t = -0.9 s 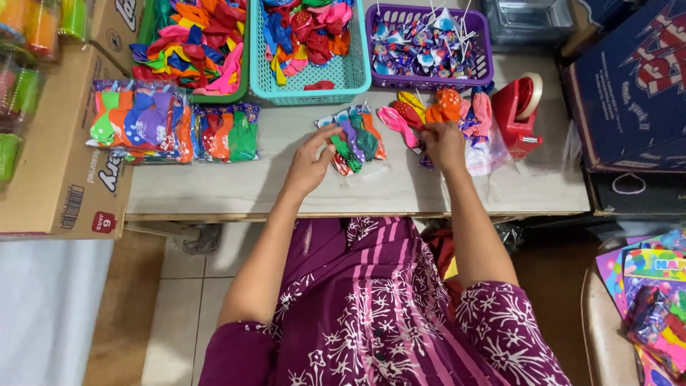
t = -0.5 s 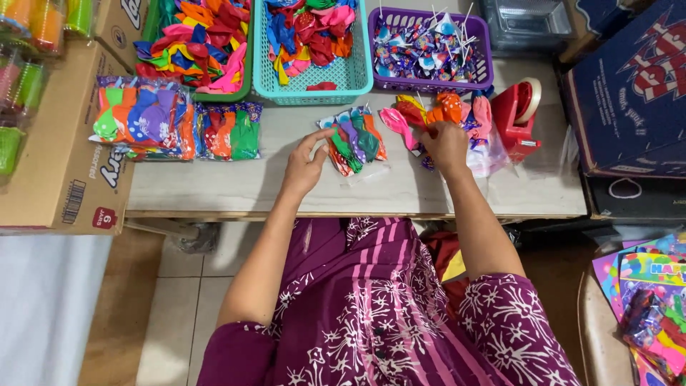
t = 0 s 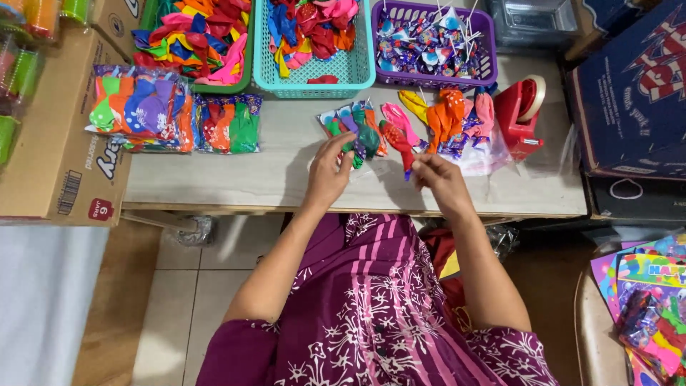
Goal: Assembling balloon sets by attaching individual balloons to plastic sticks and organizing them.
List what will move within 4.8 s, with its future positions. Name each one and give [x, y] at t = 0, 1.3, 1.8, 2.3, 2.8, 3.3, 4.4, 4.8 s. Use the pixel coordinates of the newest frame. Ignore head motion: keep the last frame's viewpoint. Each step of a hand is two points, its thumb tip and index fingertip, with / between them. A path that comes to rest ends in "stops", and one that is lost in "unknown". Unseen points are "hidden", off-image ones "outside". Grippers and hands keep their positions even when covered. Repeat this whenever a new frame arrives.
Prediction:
red polka-dot balloon: [399, 145] [367, 168] [346, 139] [344, 138] [339, 137] [338, 135] [347, 143] [417, 163]
left hand: [351, 154]/[356, 136] [353, 151]/[357, 142] [356, 154]/[360, 146] [328, 141]/[336, 130] [346, 148]/[354, 134] [347, 153]/[352, 138] [342, 150]/[347, 132] [343, 151]/[347, 133]
right hand: [416, 165]/[413, 160] [383, 189]/[379, 177] [363, 163]/[362, 147] [356, 154]/[357, 145] [358, 157]/[357, 152] [382, 170]/[377, 161] [360, 159]/[361, 158] [445, 184]/[448, 189]

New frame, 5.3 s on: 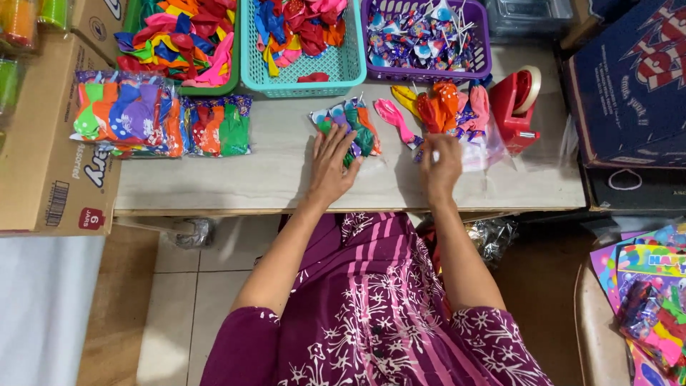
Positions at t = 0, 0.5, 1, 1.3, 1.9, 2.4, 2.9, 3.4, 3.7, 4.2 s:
bright pink balloon: [393, 118] [406, 117] [403, 154] [358, 176] [347, 149] [332, 139] stops
left hand: [363, 157]/[357, 132] [350, 165]/[345, 151] [344, 162]/[342, 162] [343, 164]/[339, 162] [343, 160]/[342, 162] [332, 155]/[335, 152] [336, 149]/[342, 132] stops
right hand: [429, 142]/[425, 138] [409, 145]/[416, 139] [407, 180]/[410, 174] [374, 195]/[375, 189] [359, 173]/[359, 163] [347, 160]/[345, 152] [342, 158]/[344, 152] [341, 156]/[346, 155] [351, 160]/[349, 154] [477, 135]/[477, 128]

